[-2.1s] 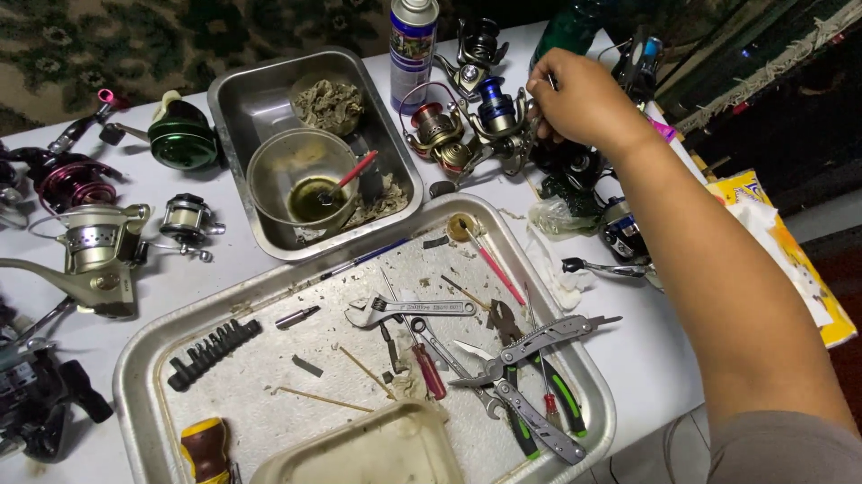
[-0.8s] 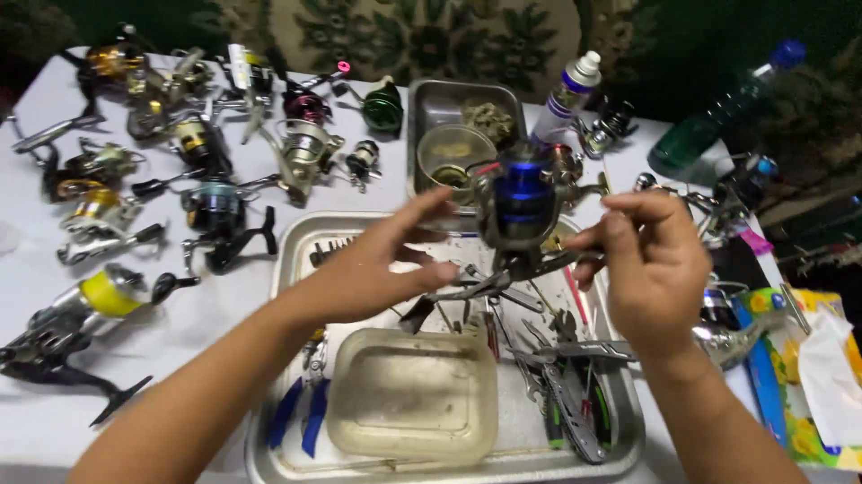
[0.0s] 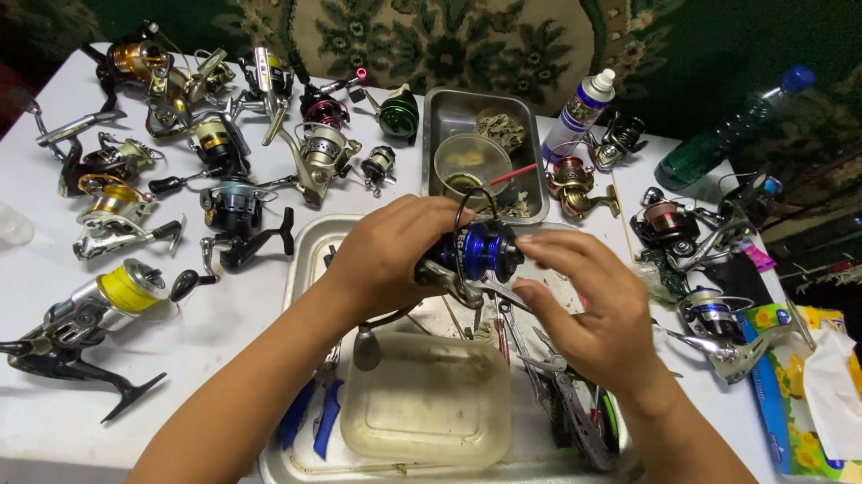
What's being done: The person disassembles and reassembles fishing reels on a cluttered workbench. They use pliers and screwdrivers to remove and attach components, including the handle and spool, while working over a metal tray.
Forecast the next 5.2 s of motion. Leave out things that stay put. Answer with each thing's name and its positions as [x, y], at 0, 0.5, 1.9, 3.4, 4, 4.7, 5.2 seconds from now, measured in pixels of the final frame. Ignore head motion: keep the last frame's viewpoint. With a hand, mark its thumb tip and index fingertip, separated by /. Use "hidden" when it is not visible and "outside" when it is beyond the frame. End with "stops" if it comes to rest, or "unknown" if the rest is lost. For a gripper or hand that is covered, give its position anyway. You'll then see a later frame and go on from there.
spinning reel with blue spool: [458, 259] [454, 281] [447, 276] [489, 265] [489, 256] [478, 263] [485, 247]
left hand: [472, 275]/[471, 218] [461, 317]/[474, 252] [439, 256]/[442, 262] [486, 295]/[480, 298] [482, 287]/[483, 294] [465, 324]/[479, 322] [480, 279]/[462, 248]
right hand: [515, 283]/[518, 248] [515, 276]/[502, 273] [495, 305]/[500, 259] [549, 294]/[544, 246] [548, 272]/[531, 231] [549, 273]/[530, 238] [537, 271]/[521, 208]

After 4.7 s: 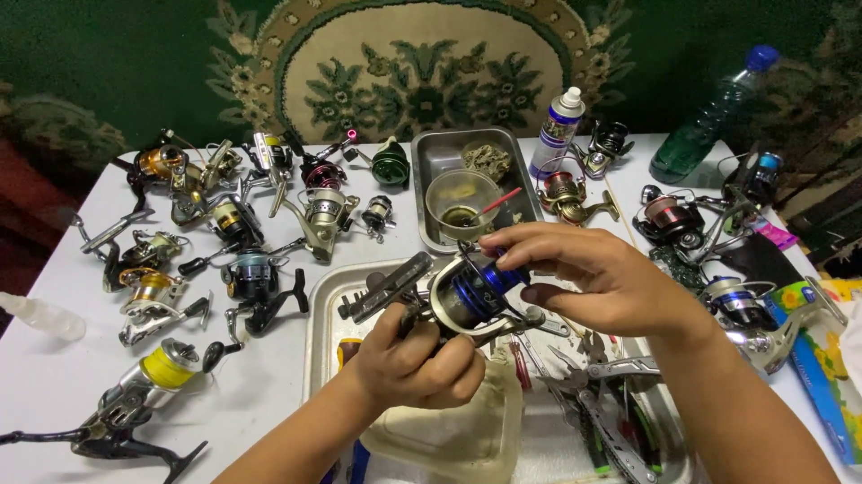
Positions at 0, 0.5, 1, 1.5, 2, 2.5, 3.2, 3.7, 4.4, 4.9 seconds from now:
spinning reel with blue spool: [458, 297] [462, 281] [451, 268] [450, 275] [400, 250] [443, 253] [423, 242] [431, 262] [430, 277] [433, 271]
left hand: [456, 357]/[468, 353] [468, 311]/[443, 286] [431, 254]/[441, 257] [433, 254]/[455, 259] [368, 226]/[423, 238] [407, 245]/[441, 241] [418, 259]/[423, 223] [426, 291]/[427, 239] [430, 307]/[445, 263] [426, 300]/[442, 250]
right hand: [528, 295]/[498, 267] [511, 297]/[484, 242] [467, 246]/[463, 222] [476, 243]/[468, 225] [487, 275]/[484, 227] [504, 248]/[500, 227] [462, 283]/[469, 266] [464, 291]/[472, 276] [459, 301]/[467, 286] [460, 300]/[471, 284]

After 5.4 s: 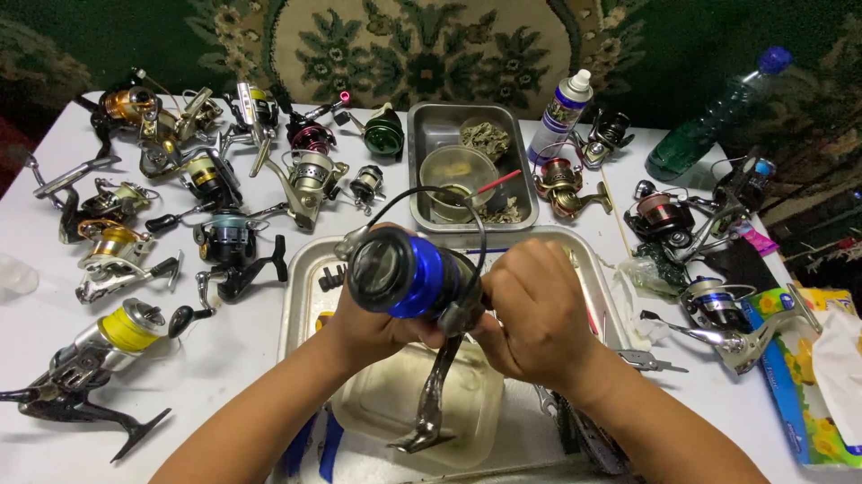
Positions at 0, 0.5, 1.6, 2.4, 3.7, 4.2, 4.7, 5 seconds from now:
spinning reel with blue spool: [438, 285] [449, 284] [360, 224] [365, 242] [374, 270] [374, 277] [377, 285] [379, 292]
silver multitool pliers: [582, 382] [582, 382] [576, 386] [565, 300] [477, 290] [471, 301] [473, 307] [475, 313]
left hand: [453, 345]/[421, 247] [457, 347]/[461, 267] [367, 256]/[362, 210] [370, 268]/[355, 226] [387, 302]/[384, 266] [387, 313]/[403, 295] [398, 316]/[372, 261] [404, 320]/[370, 261]
right hand: [474, 329]/[492, 302] [482, 354]/[495, 325] [571, 446]/[587, 342] [650, 316]/[544, 283] [485, 345]/[484, 309] [471, 349]/[477, 317] [479, 356]/[474, 259] [479, 352]/[465, 276]

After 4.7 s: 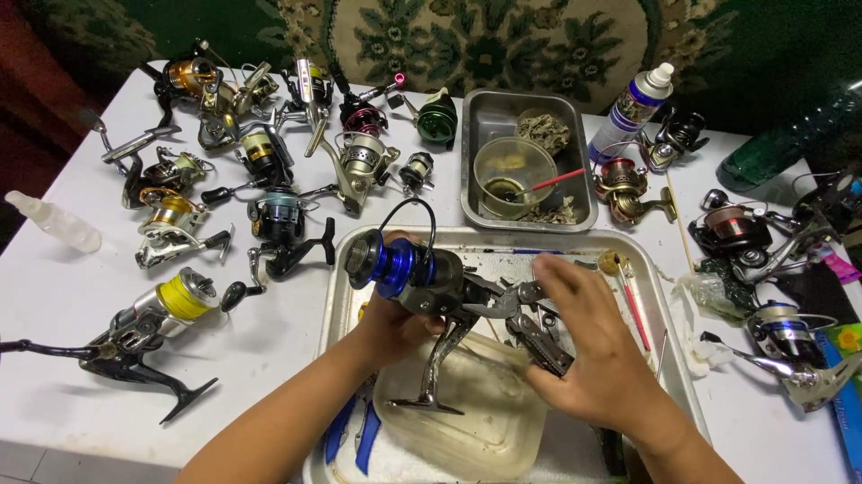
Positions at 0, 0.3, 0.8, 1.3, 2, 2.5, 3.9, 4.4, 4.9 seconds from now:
spinning reel with blue spool: [428, 280] [429, 286] [434, 292] [427, 298] [427, 316] [428, 311] [326, 251] [349, 254] [376, 270]
silver multitool pliers: [531, 313] [533, 321] [537, 326] [530, 326] [532, 333] [538, 336] [701, 326] [628, 395] [615, 391]
left hand: [448, 314]/[425, 254] [451, 318]/[423, 254] [451, 332]/[417, 259] [449, 341]/[406, 259] [425, 329]/[411, 275] [434, 330]/[416, 275] [429, 314]/[409, 238] [383, 292]/[334, 222] [407, 286]/[359, 236]
right hand: [528, 364]/[537, 263] [528, 360]/[524, 280] [523, 361]/[529, 288] [529, 372]/[516, 282] [528, 370]/[524, 291] [535, 366]/[528, 295] [672, 365]/[703, 288] [600, 423]/[634, 373] [583, 420]/[615, 361]

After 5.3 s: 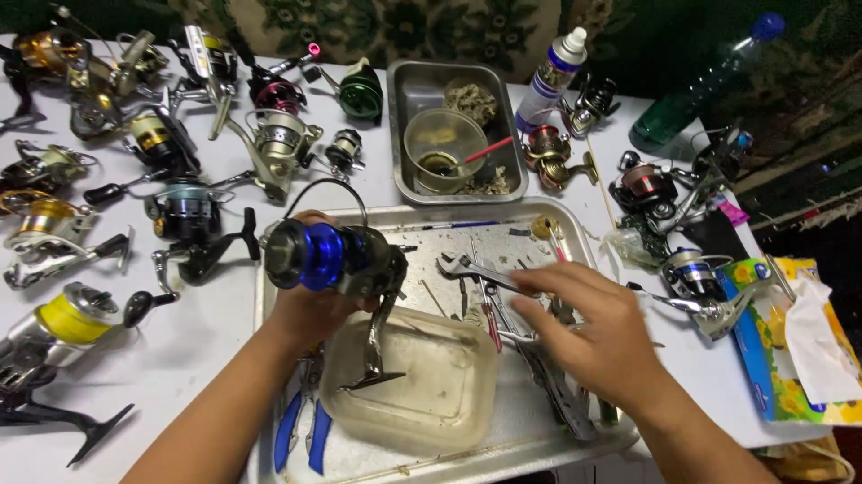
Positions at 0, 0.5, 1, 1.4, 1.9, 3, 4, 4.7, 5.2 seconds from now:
spinning reel with blue spool: [353, 262] [349, 264] [331, 258] [322, 266] [317, 249] [328, 235] [348, 234] [309, 206] [397, 196]
beige rectangular plastic tub: [408, 379] [408, 379] [408, 379] [408, 379] [408, 379] [408, 379] [408, 379] [434, 410] [433, 405]
left hand: [378, 289]/[339, 229] [377, 308]/[357, 258] [363, 306]/[355, 286] [350, 340]/[305, 230] [348, 301]/[339, 263] [360, 273]/[344, 216] [364, 279]/[334, 210] [330, 251]/[293, 185] [398, 235]/[376, 177]
right hand: [514, 307]/[507, 282] [388, 278]/[392, 260] [374, 277]/[376, 262] [370, 285]/[374, 263] [369, 272]/[364, 250] [382, 258]/[370, 238] [413, 262]/[409, 222] [453, 348]/[417, 344] [446, 228]/[442, 210]

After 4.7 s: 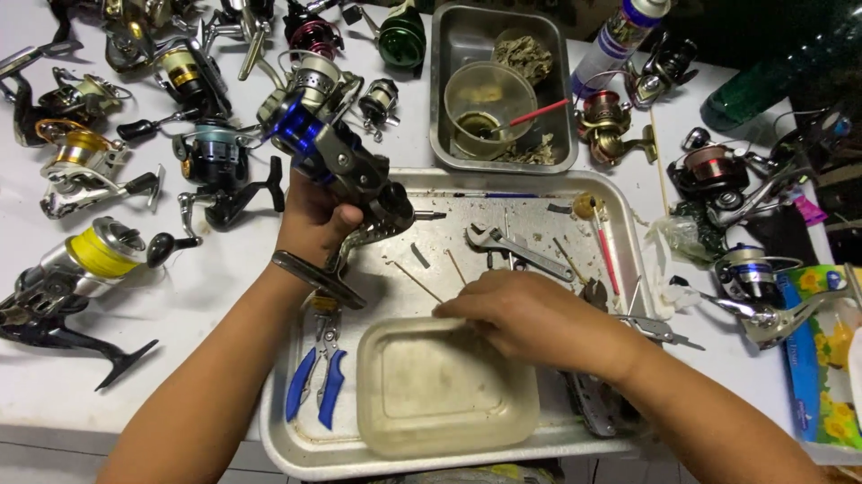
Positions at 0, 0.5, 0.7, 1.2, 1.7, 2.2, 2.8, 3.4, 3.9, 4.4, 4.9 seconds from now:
spinning reel with blue spool: [337, 159] [431, 155] [434, 165] [428, 173] [431, 186] [438, 191] stops
left hand: [356, 210]/[322, 135] [429, 199]/[411, 133] [426, 208]/[410, 145] [427, 221]/[400, 149] [432, 231]/[417, 167] [427, 233]/[414, 176] [436, 235]/[423, 178] [441, 242]/[430, 181] [431, 236]/[419, 179] [437, 238]/[423, 175] [435, 238]/[423, 169]
right hand: [475, 325]/[437, 317] [483, 198]/[480, 177] [481, 196]/[478, 184] [473, 214]/[474, 194] [471, 235]/[481, 195] [478, 248]/[481, 184] [474, 246]/[481, 185] [482, 240]/[483, 188] [481, 251]/[480, 193] [482, 244]/[480, 195] [481, 252]/[481, 191]

